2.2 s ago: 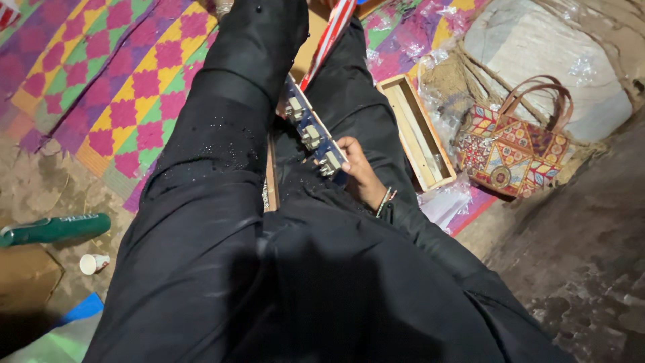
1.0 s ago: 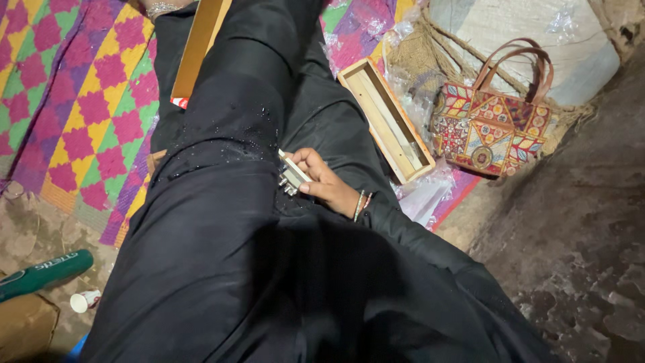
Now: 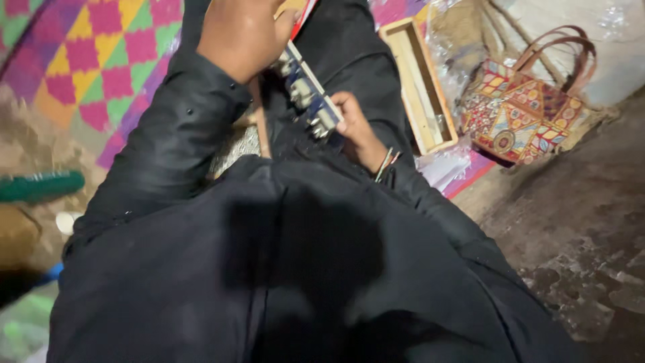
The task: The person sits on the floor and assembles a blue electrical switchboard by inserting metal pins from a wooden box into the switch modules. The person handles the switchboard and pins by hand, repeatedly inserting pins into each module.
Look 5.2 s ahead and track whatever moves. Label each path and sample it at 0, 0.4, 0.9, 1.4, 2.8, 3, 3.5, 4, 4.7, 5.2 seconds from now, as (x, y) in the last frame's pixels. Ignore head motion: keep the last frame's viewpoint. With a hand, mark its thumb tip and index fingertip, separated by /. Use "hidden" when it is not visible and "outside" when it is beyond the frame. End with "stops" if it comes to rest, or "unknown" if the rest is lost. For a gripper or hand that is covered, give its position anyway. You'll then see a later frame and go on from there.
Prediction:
blue switchboard with white switches: (300, 86) (289, 116) (297, 118) (301, 115) (303, 115) (302, 114) (302, 114) (294, 106) (295, 107) (297, 110)
right hand: (340, 123)/(328, 102) (332, 148)/(323, 121) (338, 140)/(326, 122) (347, 135)/(329, 117) (348, 129)/(331, 115) (345, 131)/(330, 116) (347, 133)/(330, 116) (340, 136)/(324, 119) (334, 153)/(335, 120) (337, 154)/(348, 139)

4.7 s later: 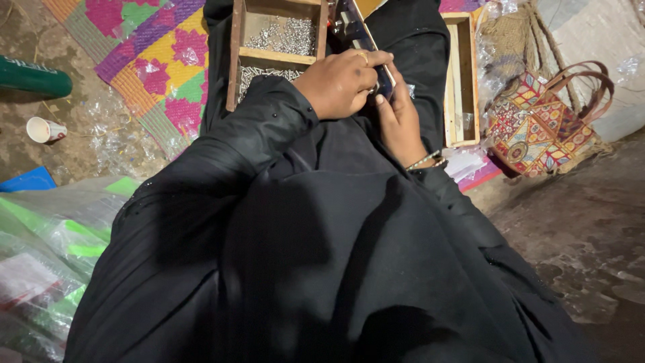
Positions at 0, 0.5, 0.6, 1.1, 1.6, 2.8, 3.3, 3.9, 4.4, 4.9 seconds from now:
left hand: (365, 92)/(366, 88) (374, 82)/(370, 78) (375, 81)/(372, 78) (378, 82)/(377, 81) (380, 83)/(372, 81) (379, 88)/(374, 84) (373, 86)/(379, 81) (370, 91)/(380, 88) (364, 87)/(367, 79) (375, 61)/(371, 63)
right hand: (379, 98)/(389, 64) (377, 101)/(394, 88) (378, 101)/(394, 87) (376, 100)/(390, 88) (376, 101)/(391, 88) (375, 101)/(390, 89) (376, 101)/(391, 87) (375, 102)/(390, 89) (390, 97)/(405, 87) (400, 102)/(419, 91)

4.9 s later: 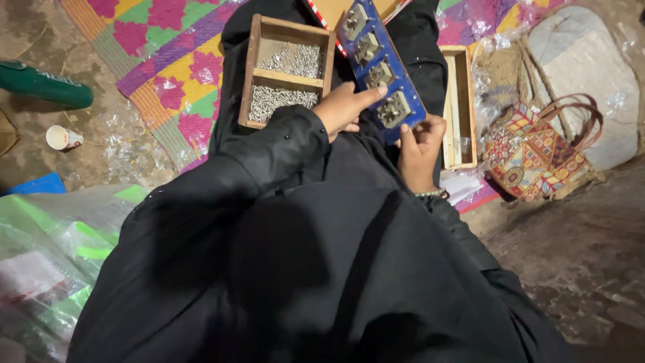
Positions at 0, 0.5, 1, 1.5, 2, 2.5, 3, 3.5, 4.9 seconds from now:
blue switchboard with white switches: (377, 63) (370, 39) (383, 16) (404, 17) (418, 39) (393, 85) (372, 93) (378, 83) (382, 79)
left hand: (382, 87)/(377, 89) (386, 72)/(386, 80) (374, 106)/(384, 42) (380, 132)/(400, 48) (378, 109)/(391, 14) (353, 64)/(408, 47) (349, 65)/(397, 53) (348, 38)/outside (355, 41)/outside
right hand: (403, 125)/(421, 115) (387, 136)/(402, 122) (387, 126)/(408, 85) (442, 58)/outside (434, 70)/(402, 12) (473, 91)/(404, 64) (398, 123)/(390, 78) (407, 121)/(392, 61) (358, 86)/outside

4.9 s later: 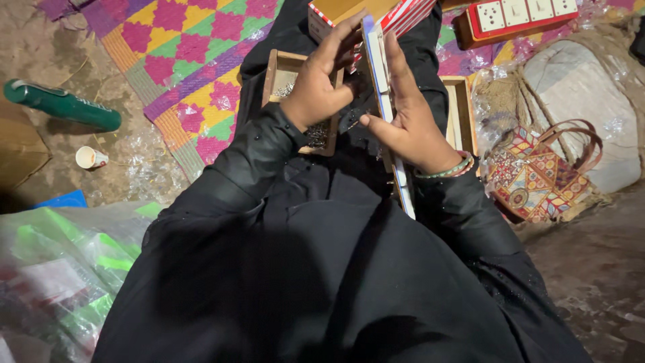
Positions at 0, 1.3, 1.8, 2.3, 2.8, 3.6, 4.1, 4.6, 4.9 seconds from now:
blue switchboard with white switches: (386, 116) (396, 138) (395, 142) (394, 141) (394, 143) (387, 146) stops
left hand: (360, 83)/(359, 20) (318, 75)/(313, 68) (311, 108)/(318, 96) (306, 97)/(299, 86) (287, 92)/(284, 85) (363, 73)/(360, 73) stops
right hand: (364, 123)/(392, 44) (404, 108)/(399, 57) (395, 109)/(384, 67) (395, 103)/(380, 72) (395, 103)/(370, 86) (391, 108)/(367, 84) stops

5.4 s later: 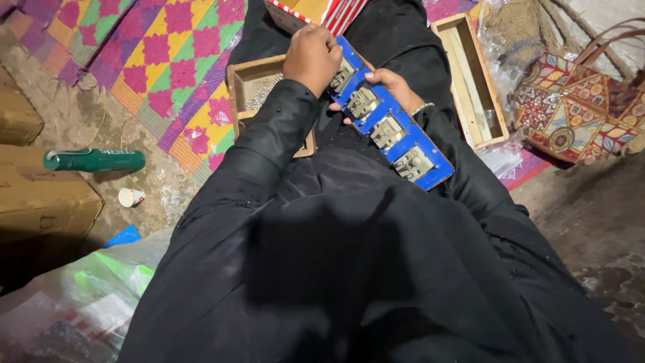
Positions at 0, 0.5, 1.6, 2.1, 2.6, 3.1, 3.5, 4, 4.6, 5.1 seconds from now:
blue switchboard with white switches: (380, 116) (379, 117) (379, 119) (384, 116) (380, 118) (382, 117) (382, 116) (380, 118) (361, 117) (360, 118)
left hand: (334, 45)/(331, 48) (335, 47)/(332, 48) (330, 56)/(336, 51) (284, 60)/(279, 57) (283, 89)/(281, 84) (289, 92)/(284, 83) (292, 80)/(292, 79) (291, 70)/(289, 70) (300, 67)/(301, 66) (303, 71)/(303, 68)
right hand: (366, 77)/(340, 56) (365, 78)/(339, 57) (365, 77)/(341, 57) (378, 75)/(338, 75) (373, 87)/(349, 62) (381, 84)/(358, 73) (381, 81)/(357, 74) (371, 87)/(358, 80) (344, 125)/(344, 86) (343, 128)/(339, 81)

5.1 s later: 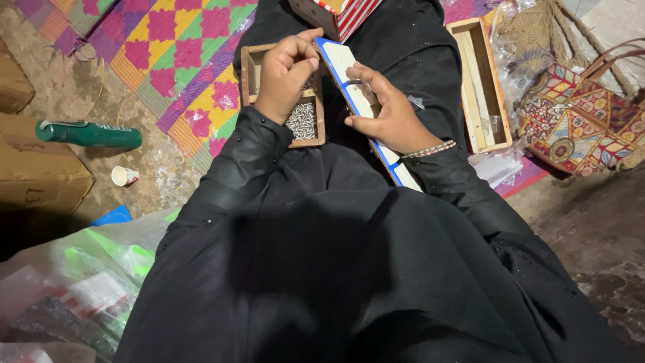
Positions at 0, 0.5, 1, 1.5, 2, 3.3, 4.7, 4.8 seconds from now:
blue switchboard with white switches: (367, 115) (367, 117) (387, 124) (384, 127) (384, 128) (384, 126) (375, 124) (366, 124)
left hand: (314, 63)/(313, 60) (318, 64)/(319, 64) (339, 75)/(335, 72) (352, 81)/(351, 78) (352, 80)/(350, 78) (347, 85)/(354, 80) (296, 83)/(285, 75) (294, 84)/(285, 77)
right hand: (350, 124)/(349, 76) (352, 125)/(349, 82) (381, 97)/(358, 74) (382, 95)/(354, 77) (382, 96)/(355, 77) (381, 95)/(352, 77) (362, 124)/(351, 82) (355, 133)/(345, 85)

